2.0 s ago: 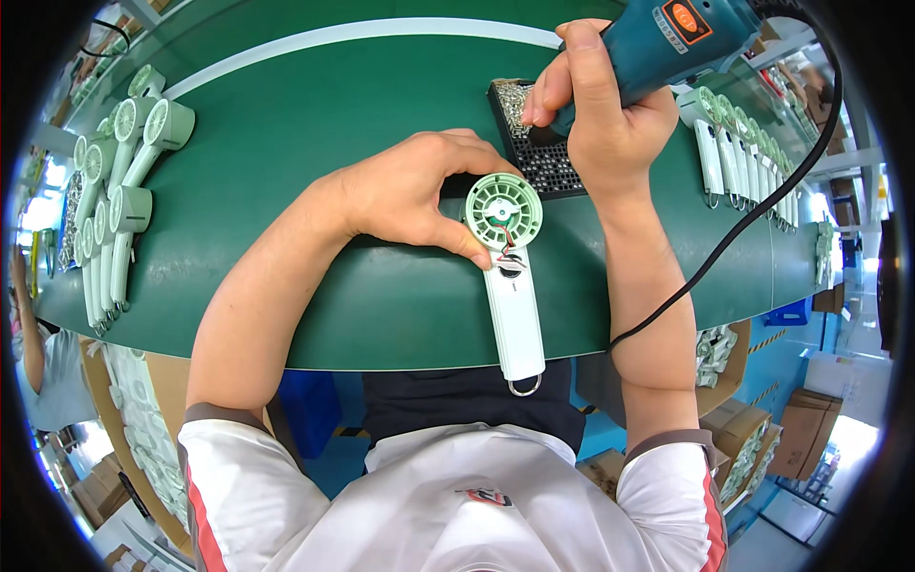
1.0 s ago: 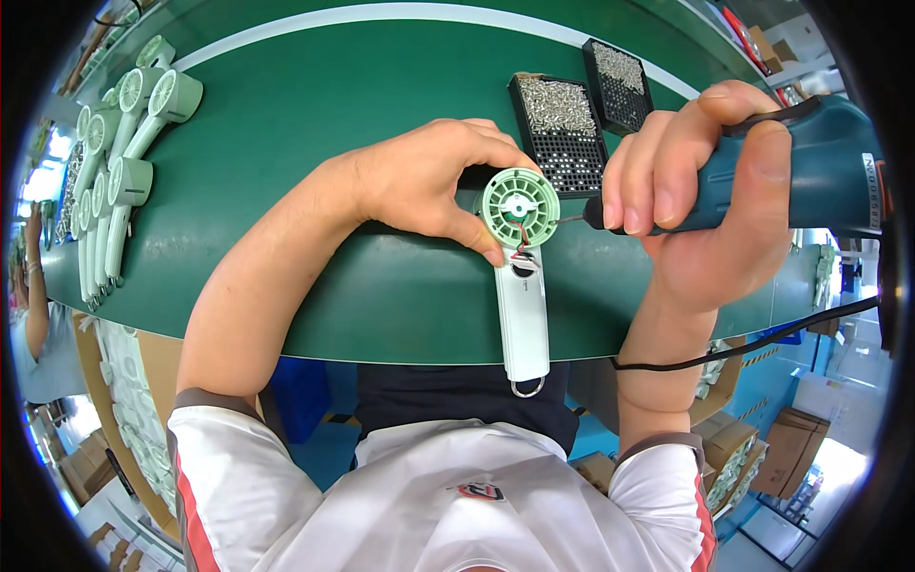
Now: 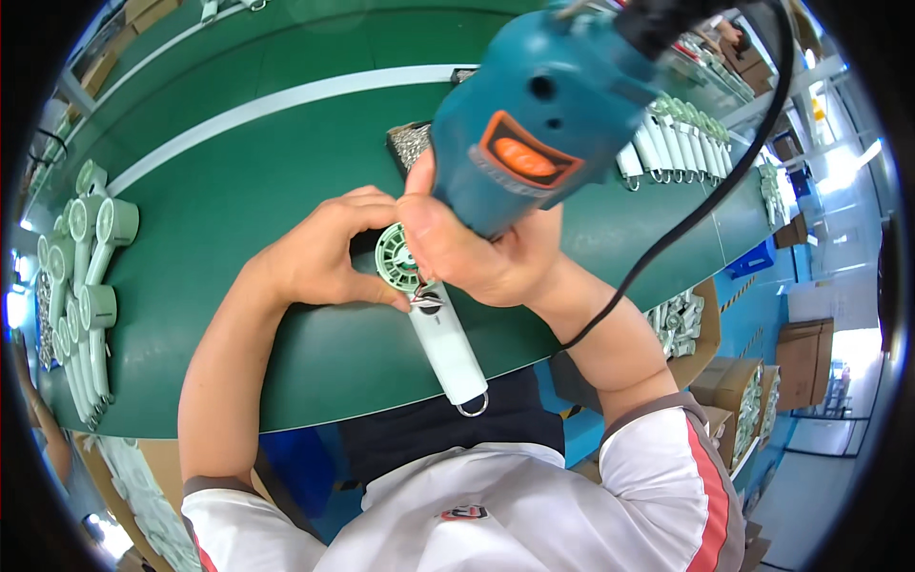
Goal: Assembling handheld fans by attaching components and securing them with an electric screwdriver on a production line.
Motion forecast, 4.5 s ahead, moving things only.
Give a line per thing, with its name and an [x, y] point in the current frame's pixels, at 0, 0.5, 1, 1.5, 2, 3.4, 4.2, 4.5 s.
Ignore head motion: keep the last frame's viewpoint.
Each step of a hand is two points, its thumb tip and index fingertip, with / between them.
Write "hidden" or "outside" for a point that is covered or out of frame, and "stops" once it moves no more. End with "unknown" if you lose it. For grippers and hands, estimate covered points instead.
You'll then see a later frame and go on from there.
mint green handheld fan: [433, 315] [438, 321] [421, 329] [290, 347] [448, 255] [750, 223] [735, 205] [732, 202]
teal electric screwdriver: [522, 129] [710, 159] [557, 242] [551, 241] [562, 245] stops
left hand: [397, 316]/[420, 236] [397, 296]/[419, 223] [390, 286]/[418, 213] [274, 280]/[384, 183] [378, 204]/[396, 170] [436, 302]/[451, 260] [422, 303]/[427, 270] [429, 303]/[433, 272]
right hand: [404, 216]/[410, 204] [566, 176]/[537, 142] [574, 236]/[551, 207] [570, 235]/[549, 194] [595, 266]/[599, 191] [739, 243]/[747, 244] [730, 225]/[737, 229] [729, 221]/[744, 225]

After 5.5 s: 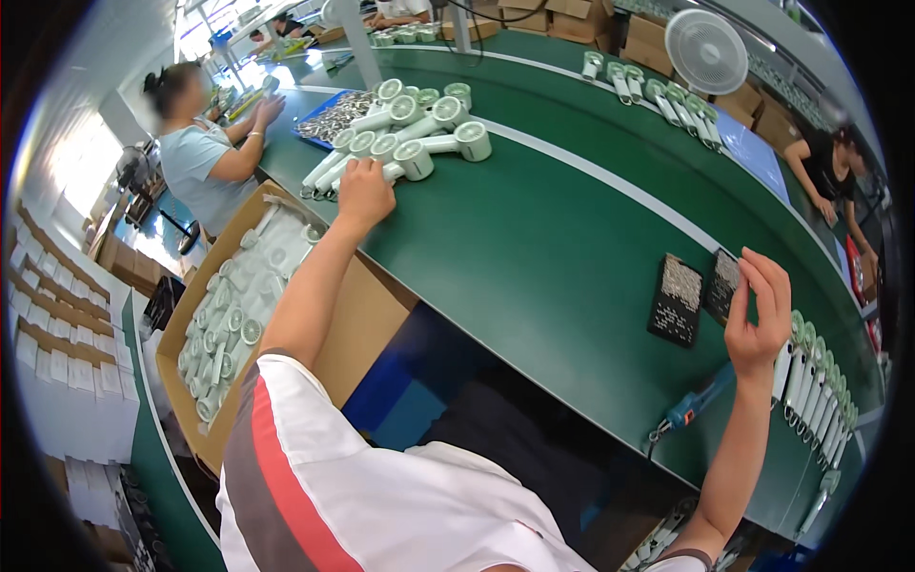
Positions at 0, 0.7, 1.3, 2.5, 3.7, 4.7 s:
teal electric screwdriver: [696, 402] [696, 402] [696, 402] [696, 402] [799, 350] [763, 290]
mint green handheld fan: [372, 112] [375, 109] [417, 69] [625, 298] [630, 285] [636, 289]
left hand: [388, 182]/[383, 166] [383, 124]/[384, 118] [428, 87]/[411, 70] [620, 314]/[604, 324] [636, 318]/[619, 325] [636, 324]/[620, 328]
right hand: [748, 279]/[747, 262] [743, 293]/[740, 274] [616, 343]/[607, 325] [603, 331]/[590, 327] [809, 345]/[813, 306] [777, 262]/[761, 264]

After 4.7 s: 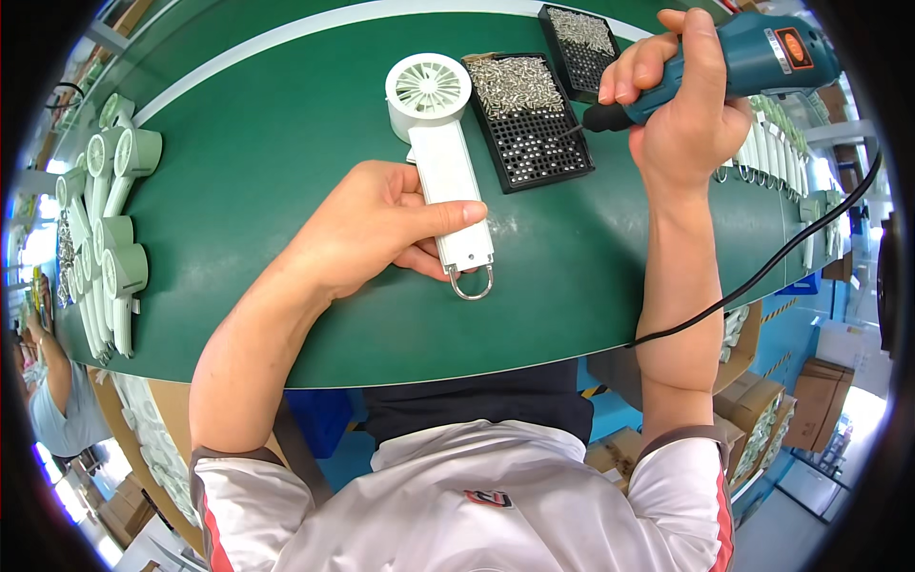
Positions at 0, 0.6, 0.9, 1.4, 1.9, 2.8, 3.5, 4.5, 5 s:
teal electric screwdriver: [708, 69] [700, 56] [707, 57] [723, 198] [685, 234] [693, 193] [656, 233] [662, 253] [662, 253]
mint green handheld fan: [445, 164] [445, 163] [449, 161] [451, 161] [452, 161] [457, 155] [430, 138] [361, 199] [359, 229]
left hand: [484, 209]/[465, 212] [483, 198]/[464, 211] [486, 197]/[466, 209] [485, 195]/[471, 213] [486, 193]/[474, 211] [492, 195]/[483, 208] [425, 199]/[382, 168] [360, 266]/[325, 226] [318, 255]/[331, 178]
right hand: [702, 10]/[661, 14] outside/[628, 15] [669, 6]/[635, 9] [826, 149]/[720, 48] [757, 194]/[578, 90] [584, 171]/[529, 162] [645, 234]/[630, 211] [643, 216]/[619, 163] [444, 276]/[475, 217]

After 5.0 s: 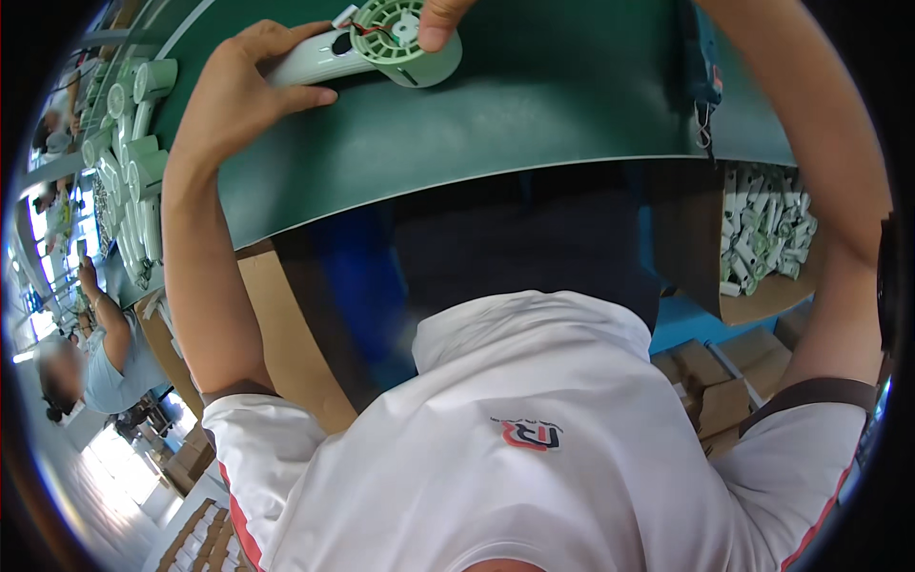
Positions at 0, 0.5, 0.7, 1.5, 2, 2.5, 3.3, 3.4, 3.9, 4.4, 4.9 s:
teal electric screwdriver: [705, 54] [705, 54] [705, 54] [705, 54] [705, 54] [702, 41] [697, 22] outside hidden hidden hidden
mint green handheld fan: [340, 51] [390, 69] [354, 60] [496, 90] [485, 91] [479, 88] [486, 86] [493, 82] [486, 82] stops
left hand: [315, 103]/[319, 33] [369, 89]/[370, 4] [372, 90]/[357, 46] [369, 37]/outside [425, 81]/outside [453, 78]/outside [435, 75]/outside [438, 69]/outside stops
right hand: [420, 51]/[448, 1] [442, 76]/[447, 23] [444, 65]/[430, 14] outside [526, 5]/outside [525, 11]/outside [702, 17]/outside outside unknown

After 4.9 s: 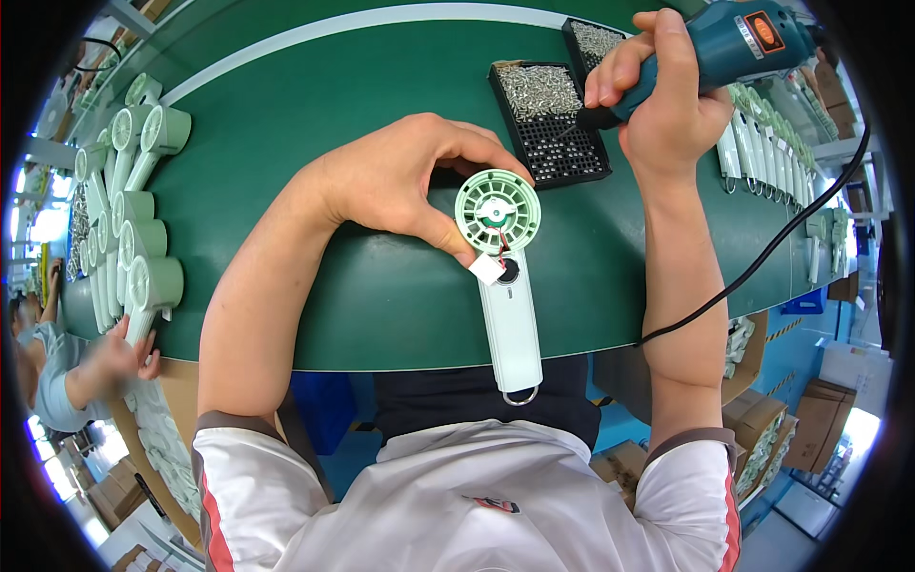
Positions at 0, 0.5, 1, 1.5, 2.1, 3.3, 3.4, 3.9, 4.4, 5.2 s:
teal electric screwdriver: [698, 60] [688, 56] [736, 79] [701, 127] [670, 117] [693, 50] [685, 48] [680, 48] [579, 25] [680, 47]
left hand: [470, 265]/[525, 186] [473, 262]/[525, 180] [473, 262]/[521, 180] [465, 265]/[513, 186] [468, 254]/[506, 191] [475, 259]/[522, 181] stops
right hand: [671, 13]/[634, 16] [639, 28]/[610, 22] [730, 34]/[666, 7] [745, 42]/outside [539, 90]/[488, 68] [660, 14]/[624, 7] [652, 15]/[617, 9] [641, 17]/[608, 13] [489, 8]/[505, 19] [638, 11]/[612, 12]

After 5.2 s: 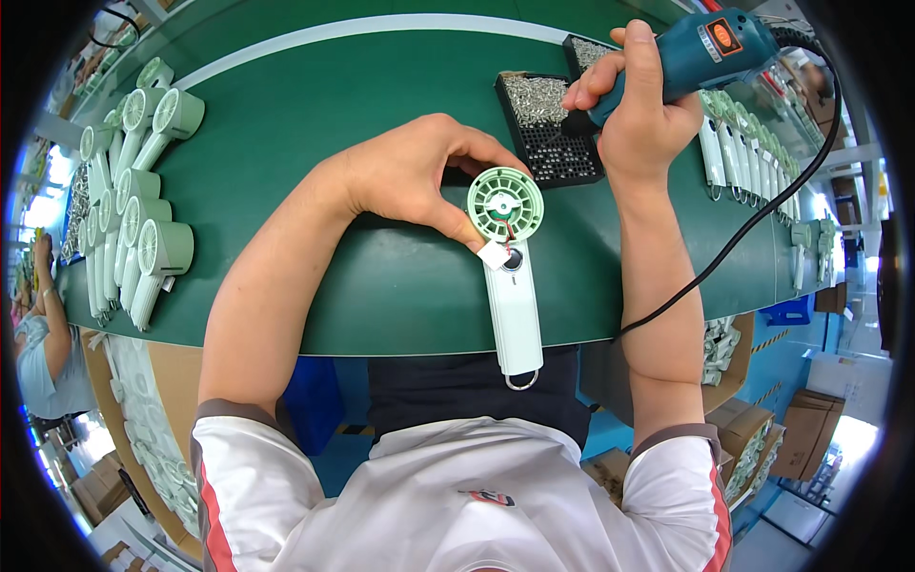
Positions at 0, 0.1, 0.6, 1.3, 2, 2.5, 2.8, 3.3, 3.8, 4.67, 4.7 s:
teal electric screwdriver: [672, 64] [671, 65] [728, 108] [685, 98] [626, 55] [687, 74] [663, 65] [666, 69] [662, 67] [610, 50] [618, 50]
right hand: [637, 33]/[614, 32] [640, 32]/[615, 33] [749, 61]/[674, 27] [648, 47]/[581, 34] [548, 44]/[514, 49] [661, 31]/[624, 31] [635, 21]/[603, 33] [623, 25]/[593, 36] [622, 29]/[591, 34] [535, 11]/[527, 47] [548, 9]/[538, 46]

